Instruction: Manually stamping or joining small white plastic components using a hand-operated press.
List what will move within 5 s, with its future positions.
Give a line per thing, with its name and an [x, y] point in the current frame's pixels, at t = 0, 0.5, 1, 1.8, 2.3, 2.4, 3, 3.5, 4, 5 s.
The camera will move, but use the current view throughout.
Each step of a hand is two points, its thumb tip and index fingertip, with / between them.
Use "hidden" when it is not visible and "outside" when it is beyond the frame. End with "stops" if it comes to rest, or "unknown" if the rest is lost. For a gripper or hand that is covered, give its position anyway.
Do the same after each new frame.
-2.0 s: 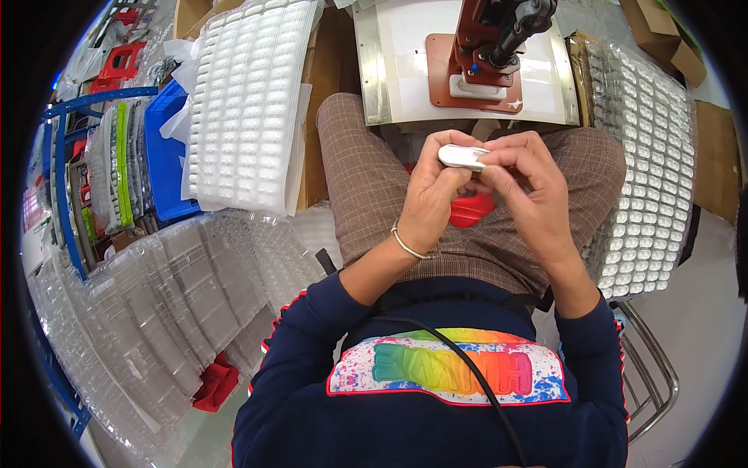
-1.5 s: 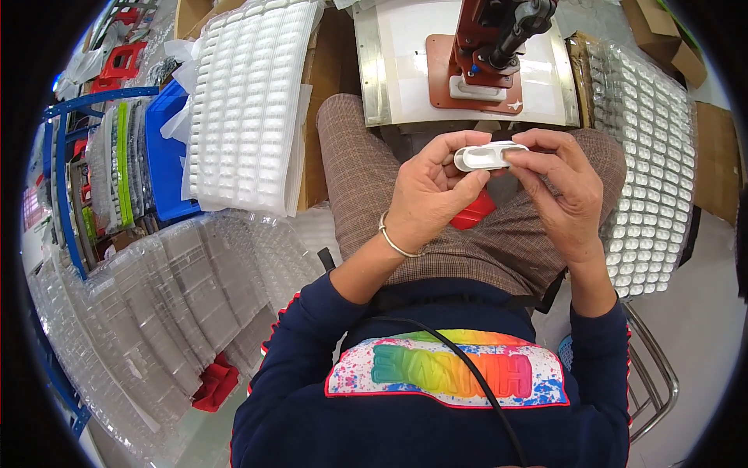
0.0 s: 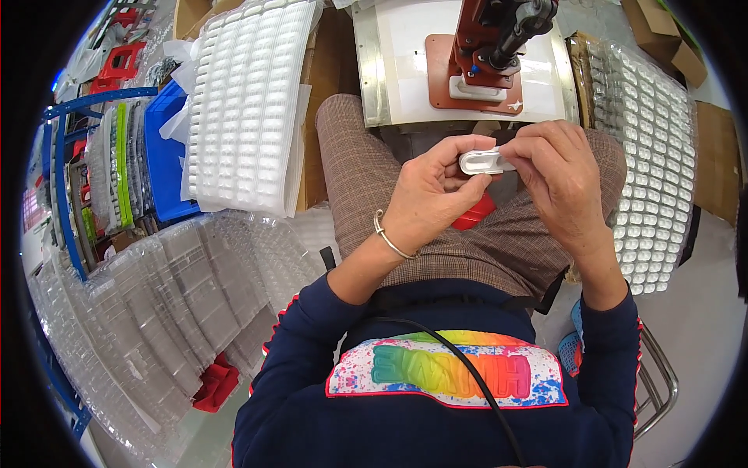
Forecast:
press lever with red grip: hidden outside outside outside outside outside [526, 92] outside outside outside
white oval plastic part: [487, 161] [477, 166] [475, 154] [475, 90] [479, 92] [476, 92] [465, 91] [480, 92] stops
left hand: [487, 182]/[488, 142] [481, 172]/[487, 143] [471, 161]/[472, 141] [469, 103]/[458, 83] [458, 109]/[454, 77] [458, 104]/[452, 74] [460, 103]/[450, 81] [461, 106]/[451, 84] [447, 100]/[437, 81] [456, 102]/[452, 84]
right hand: [519, 159]/[519, 151] [499, 164]/[501, 156] [491, 145]/[486, 142] [491, 89]/[496, 88] outside outside [484, 99]/[460, 80] outside [492, 97]/[492, 87] [514, 96]/[512, 86]

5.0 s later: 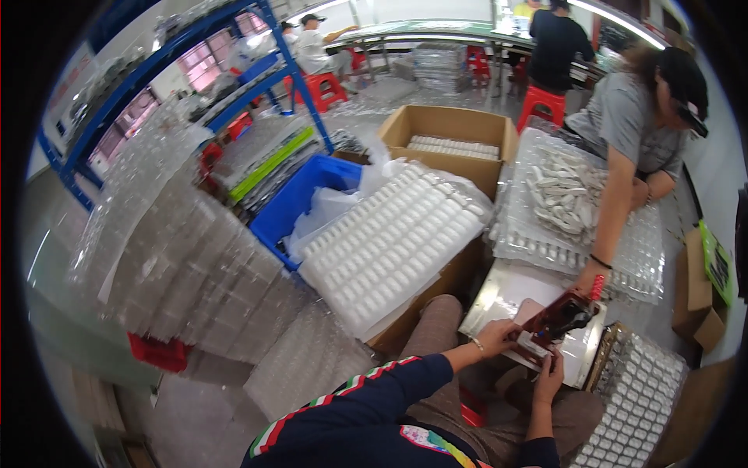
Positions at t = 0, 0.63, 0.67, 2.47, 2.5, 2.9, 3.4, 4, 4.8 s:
white oval plastic part: [533, 346] [528, 346] [529, 347] [668, 405] [667, 405] [668, 406] hidden hidden hidden
left hand: [513, 346]/[519, 334] [512, 346]/[518, 333] [512, 346]/[518, 333] [486, 342]/[488, 331] [485, 342]/[487, 331] [490, 343]/[492, 332] [497, 344]/[496, 332] [484, 350]/[493, 345] [457, 326]/[461, 322]
right hand: [549, 356]/[552, 350] [542, 362]/[547, 355] [539, 362]/[544, 355] [667, 413]/[668, 411] [669, 412]/[670, 410] [667, 412]/[668, 406] [678, 357]/[691, 331] [613, 429]/[685, 325] [637, 355]/[677, 296]

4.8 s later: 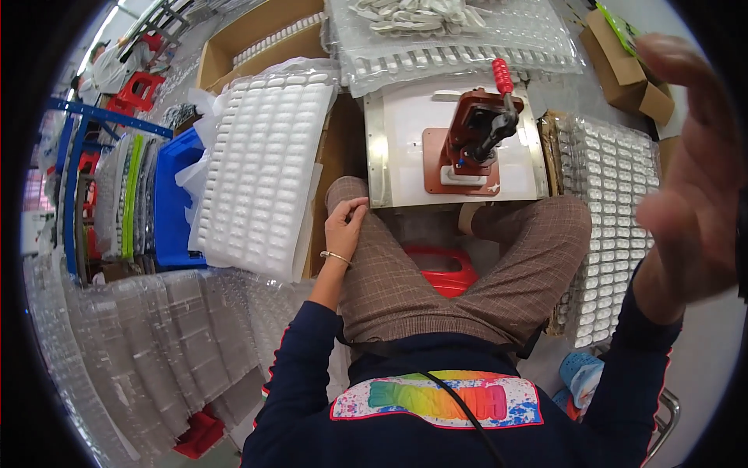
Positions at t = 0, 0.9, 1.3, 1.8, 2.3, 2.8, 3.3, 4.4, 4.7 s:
press lever with red grip: [503, 77] [503, 77] [503, 77] [503, 77] [503, 77] [524, 127] [493, 189] [491, 80] [491, 80]
white oval plastic part: hidden [497, 113] [484, 183] [459, 175] [453, 179] [453, 179] [447, 179] [452, 177] [466, 175]
left hand: [363, 208]/[364, 201] [356, 209]/[356, 205] [358, 203]/[358, 197] [359, 204]/[359, 199] [359, 205]/[360, 201] [428, 195]/[420, 171] [438, 191]/[434, 168] [433, 189]/[430, 165] [422, 194]/[420, 172]
right hand: [633, 168]/[661, 55] [492, 120]/[496, 109] [480, 190]/[484, 175] [460, 180]/[472, 177] [496, 149]/[495, 145] [541, 94]/[503, 84] [460, 197]/[442, 184] [468, 187]/[470, 180] [474, 184]/[475, 178]

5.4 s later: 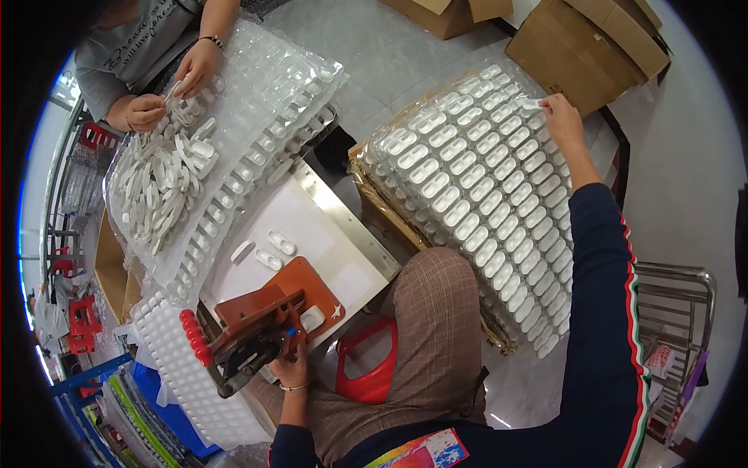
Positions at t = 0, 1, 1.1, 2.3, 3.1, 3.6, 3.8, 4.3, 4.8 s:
press lever with red grip: [195, 337] [195, 337] [195, 337] [195, 337] [214, 346] [309, 370] [261, 400] [198, 334] [198, 334]
white oval plastic part: [282, 243] [282, 243] [279, 238] [305, 322] [309, 323] [304, 324] [308, 322] [311, 320] hidden
left hand: [301, 342]/[282, 331] [312, 332]/[290, 321] [313, 332]/[290, 321] [309, 325]/[286, 314] [316, 321]/[292, 310] [314, 323]/[289, 312] [313, 325]/[291, 315] [314, 324]/[292, 312] [307, 330]/[285, 322]
right hand: [546, 106]/[545, 103] [295, 234]/[288, 212] [288, 239]/[274, 218] [324, 308]/[324, 294] [154, 345]/[153, 326] [292, 395]/[269, 401] [238, 419]/[223, 412] [336, 302]/[335, 293] [323, 310]/[320, 300]

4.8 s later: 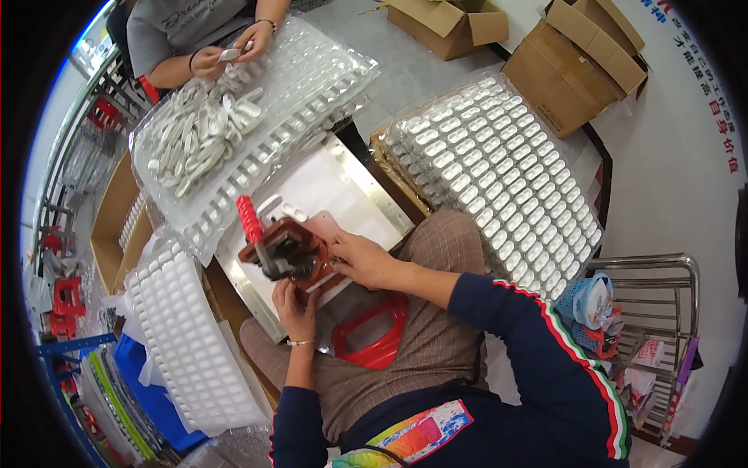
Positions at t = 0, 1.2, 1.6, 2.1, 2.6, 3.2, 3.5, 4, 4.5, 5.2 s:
press lever with red grip: [249, 219] [249, 219] [249, 219] [249, 219] [249, 219] [249, 219] [248, 213] [314, 324] [271, 273] [246, 222]
white oval plastic part: [291, 214] [291, 214] [291, 214] [312, 241] [336, 271] [326, 272] [321, 274] [323, 272] [324, 270] [427, 171]
left hand: [314, 293]/[294, 282] [310, 321]/[301, 313] [318, 310]/[304, 297] [325, 289]/[304, 273] [331, 298]/[316, 283] [319, 280]/[304, 272] [324, 284]/[306, 271] [323, 283]/[304, 272] [320, 283]/[303, 269] [276, 235]/[270, 224]
right hand: [336, 265]/[335, 254] [500, 110]/[505, 96] [422, 101]/[414, 86] [317, 206]/[314, 196] [352, 252]/[353, 245] [336, 254]/[335, 246] [259, 162]/[252, 164] [311, 332]/[283, 342] [233, 233]/[232, 233] [345, 270]/[340, 258]

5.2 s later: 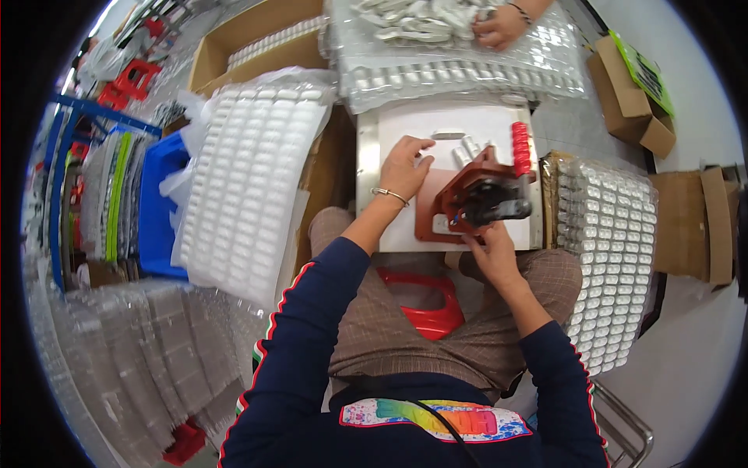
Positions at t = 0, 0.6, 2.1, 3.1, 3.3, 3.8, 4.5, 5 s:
press lever with red grip: [520, 149] [520, 149] [520, 149] [492, 261] [496, 256] [523, 253] [511, 245] [553, 217]
white oval plastic part: [573, 215] [631, 213] [591, 191] hidden hidden hidden hidden hidden
white oval plastic part: [448, 135] [403, 152] [449, 227] [454, 228] [450, 227] [453, 219] stops
left hand: [432, 161]/[434, 149] [389, 150]/[387, 145] [434, 231]/[432, 214] [440, 234]/[436, 211] [439, 231]/[436, 210] stops
right hand: [470, 237]/[473, 225] [632, 222]/[634, 221] [592, 198]/[590, 187] [460, 276]/[454, 272] [462, 263]/[457, 263] [490, 259]/[480, 246] [472, 257]/[453, 241] [536, 198]/[520, 172]

